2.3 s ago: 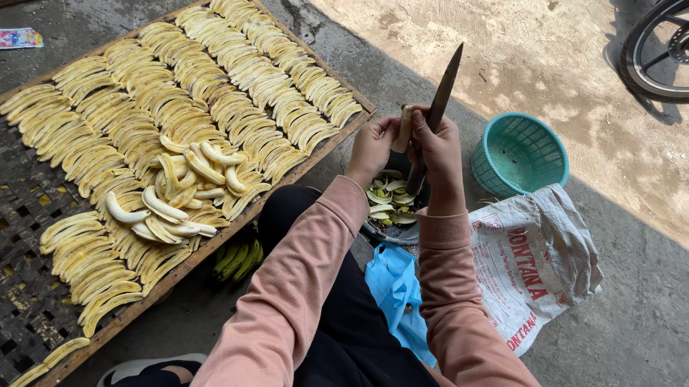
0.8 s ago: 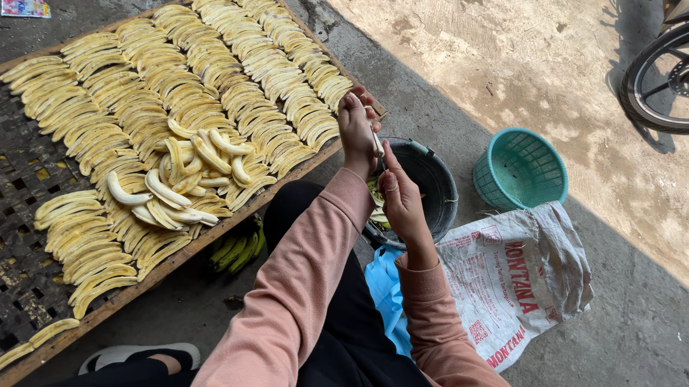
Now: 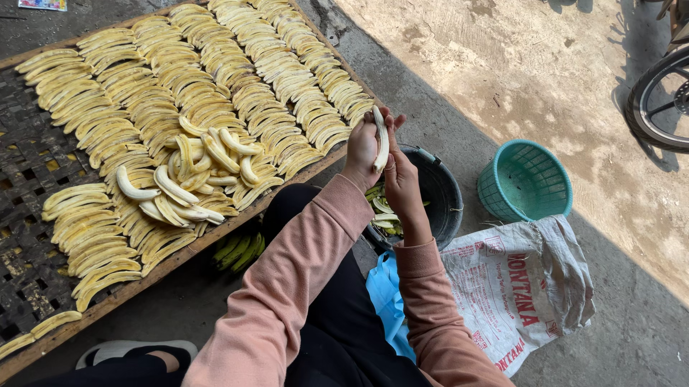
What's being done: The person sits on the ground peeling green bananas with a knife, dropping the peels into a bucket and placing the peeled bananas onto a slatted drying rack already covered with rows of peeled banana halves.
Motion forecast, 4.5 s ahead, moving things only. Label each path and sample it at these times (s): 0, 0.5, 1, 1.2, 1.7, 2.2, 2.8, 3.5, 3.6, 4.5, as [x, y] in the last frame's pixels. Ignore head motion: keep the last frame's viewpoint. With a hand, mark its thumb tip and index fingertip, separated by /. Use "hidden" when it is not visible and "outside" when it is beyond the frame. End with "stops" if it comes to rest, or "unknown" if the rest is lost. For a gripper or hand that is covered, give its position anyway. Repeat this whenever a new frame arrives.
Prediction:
knife with dark handle: [323, 125] [274, 101] [264, 105] [291, 98] [304, 100] [282, 111] [379, 149] [452, 160] [447, 155] [448, 151]
banana: [381, 138] [263, 117] [163, 189] [174, 188] stops
banana: hidden hidden hidden hidden hidden [247, 254] [323, 130] [426, 144] [427, 145] [418, 153]
bunch of green bananas: [239, 250] [239, 250] [239, 250] [239, 250] [239, 250] [254, 247] stops
left hand: [371, 116]/[386, 114] [238, 76]/[238, 56] [179, 154]/[132, 144] [246, 186]/[247, 178] [223, 175]/[217, 168] [244, 254]/[246, 243] [322, 129]/[329, 130] [435, 143]/[410, 123] [434, 141]/[423, 123] [418, 148]/[421, 137]
right hand: [388, 155]/[386, 133] [276, 119]/[268, 72] [252, 105]/[224, 68] [277, 100]/[274, 59] [303, 115]/[298, 63] [281, 126]/[269, 74] [379, 162]/[395, 111] [447, 169]/[465, 149] [450, 162]/[449, 150] [433, 134]/[434, 131]

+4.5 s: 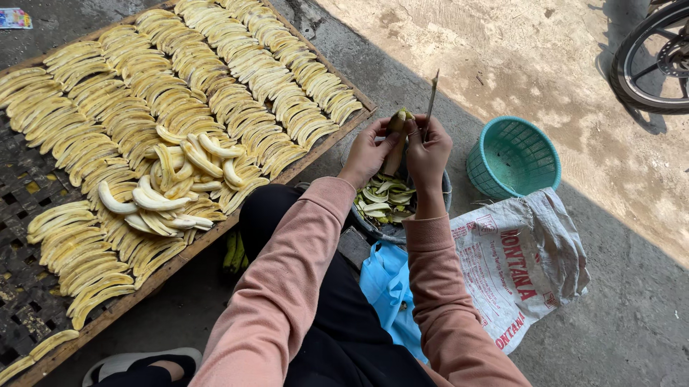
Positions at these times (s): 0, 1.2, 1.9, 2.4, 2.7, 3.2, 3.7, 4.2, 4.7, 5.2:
knife with dark handle: [425, 134] [474, 124] [419, 133] [434, 121] [432, 124] [401, 174] [364, 174] [329, 155] [290, 135] [248, 112]
banana: [396, 140] [402, 150] [399, 127] [404, 134] [403, 129] [364, 137] [353, 140] [358, 141] [344, 131] [151, 161]
left hand: [397, 135]/[399, 123] [411, 157]/[408, 135] [395, 126]/[409, 119] [401, 126]/[406, 112] [404, 124]/[404, 110] [348, 100]/[364, 97] [334, 107]/[348, 102] [340, 113]/[356, 110] [324, 99]/[344, 90] [138, 134]/[127, 130]
right hand: [408, 119]/[410, 116] [469, 121]/[468, 124] [407, 134]/[413, 129] [412, 116]/[411, 112] [407, 115]/[413, 115] [403, 168]/[402, 140] [370, 181]/[366, 151] [363, 167]/[360, 144] [333, 142]/[342, 103] [236, 119]/[207, 74]

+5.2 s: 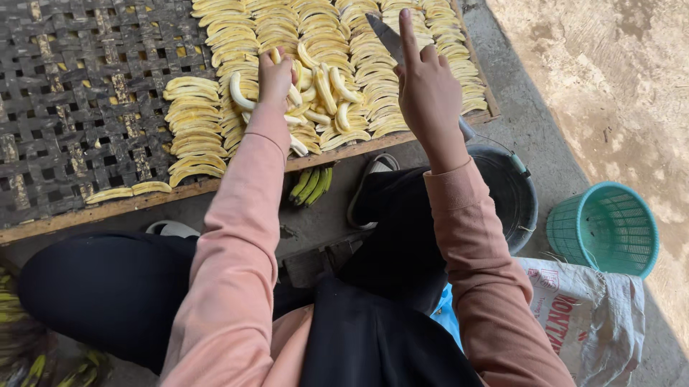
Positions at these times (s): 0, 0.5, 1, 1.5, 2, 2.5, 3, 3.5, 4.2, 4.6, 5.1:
knife with dark handle: [415, 67] [437, 85] [426, 76] [419, 77] [417, 85] [564, 171] [560, 223] [552, 215] [541, 219] [553, 185] [514, 213]
banana: [283, 75] [268, 90] stops
banana: hidden hidden hidden hidden hidden [445, 150] [565, 166] [543, 149] [528, 158] [534, 154] [517, 125]
left hand: [291, 46]/[283, 38] [318, 209]/[332, 207] [328, 193]/[337, 174] [322, 194]/[336, 183] [334, 163]/[327, 160] [444, 168]/[456, 141] [566, 139]/[570, 145] [550, 160]/[550, 140] [533, 173]/[547, 156] [537, 171]/[553, 161] [519, 104]/[529, 89]
right hand: [396, 69]/[405, 14] [422, 89]/[443, 38] [413, 85]/[433, 30] [404, 84]/[421, 34] [402, 91]/[416, 43] [569, 166]/[603, 136] [589, 212]/[561, 184] [571, 201]/[555, 192] [539, 206]/[544, 196] [557, 186]/[576, 171] [540, 195]/[518, 196]

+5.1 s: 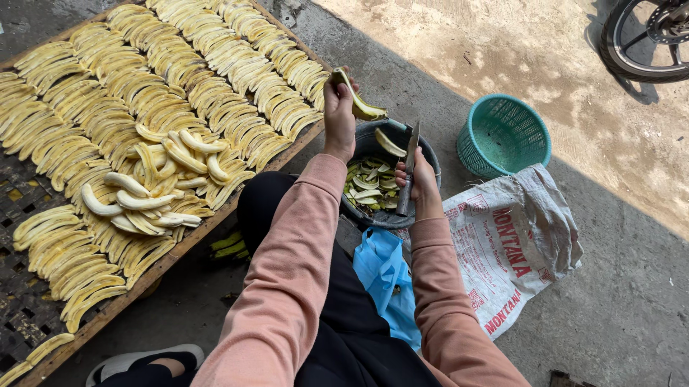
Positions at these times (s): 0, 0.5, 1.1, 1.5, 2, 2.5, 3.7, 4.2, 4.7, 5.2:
knife with dark handle: [409, 168] [429, 98] [408, 128] [439, 101] [446, 120] [426, 116] [404, 123] [355, 157] [357, 154] [295, 145]
banana: [356, 99] [390, 120] [357, 105] [383, 126] [391, 114] [392, 114] [382, 123] [344, 120] [350, 128] [359, 129]
left hand: [346, 82]/[347, 65] [394, 112]/[394, 93] [361, 95]/[348, 91] [393, 131]/[395, 110] [391, 134]/[392, 118] [406, 124]/[399, 109] [366, 107]/[383, 110] [309, 85]/[324, 76] [318, 85]/[333, 82] [337, 91]/[354, 97]
right hand: [419, 142]/[404, 152] [407, 93]/[407, 94] [383, 130]/[391, 114] [430, 98]/[429, 95] [431, 115]/[431, 106] [402, 117]/[411, 95] [381, 123]/[388, 110] [360, 169]/[359, 135] [358, 158]/[359, 127] [362, 138]/[360, 110]

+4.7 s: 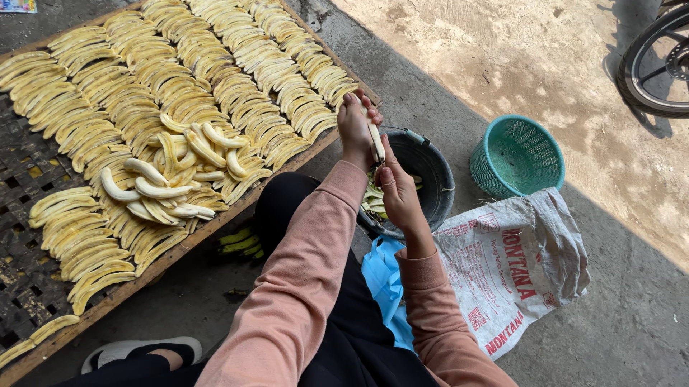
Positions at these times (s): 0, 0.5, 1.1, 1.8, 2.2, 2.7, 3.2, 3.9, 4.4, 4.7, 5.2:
knife with dark handle: [380, 163] [321, 149] [237, 128] [266, 90] [269, 101] [257, 102] [423, 141] [456, 134] [461, 150] [425, 188] [450, 137]
banana: [372, 137] [381, 138] [211, 151] [157, 188] stops
banana: hidden hidden hidden hidden hidden [255, 220] [361, 123] [445, 122] [441, 111] [369, 83] [406, 99]
bunch of green bananas: [241, 243] [241, 243] [241, 243] [241, 243] [248, 230] [244, 231] [247, 237] stops
left hand: [346, 92]/[361, 91] [363, 100]/[380, 107] [176, 113]/[193, 88] [259, 241]/[234, 238] [252, 227]/[221, 241] [269, 221]/[252, 216] [357, 143]/[346, 109] [440, 126]/[448, 109] [439, 122]/[446, 99] [365, 77]/[346, 66] [400, 98]/[413, 93]
right hand: [381, 167]/[384, 137] [385, 148]/[386, 120] [230, 128]/[171, 99] [263, 102]/[263, 52] [259, 112]/[261, 61] [248, 115]/[242, 52] [424, 140]/[441, 91] [454, 144]/[476, 118] [483, 130]/[460, 140] [439, 161]/[420, 169] [438, 116]/[438, 114]

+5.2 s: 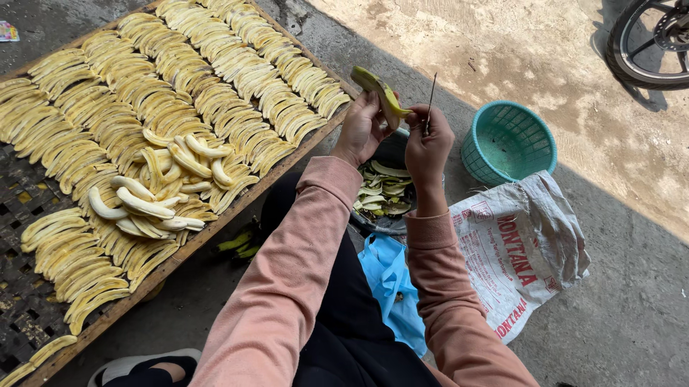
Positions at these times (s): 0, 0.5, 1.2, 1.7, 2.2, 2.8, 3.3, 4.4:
knife with dark handle: [426, 129] [476, 105] [449, 103] [388, 161] [359, 163] [311, 132] [270, 105] [357, 90]
banana: [380, 95] [411, 112] [403, 151] [358, 129] [354, 128] [357, 126] [268, 115] [96, 208]
left hand: [375, 95]/[388, 88] [401, 115]/[417, 110] [393, 115]/[408, 112] [335, 95]/[356, 92] [324, 95]/[343, 90] [333, 94]/[351, 96] [225, 89]/[248, 67] [53, 192]/[30, 204]
right hand: [412, 109]/[412, 107] [466, 90]/[471, 85] [433, 95]/[428, 103] [397, 162]/[401, 135] [363, 170]/[361, 143] [362, 147]/[358, 120] [273, 116]/[259, 81] [341, 107]/[340, 102]

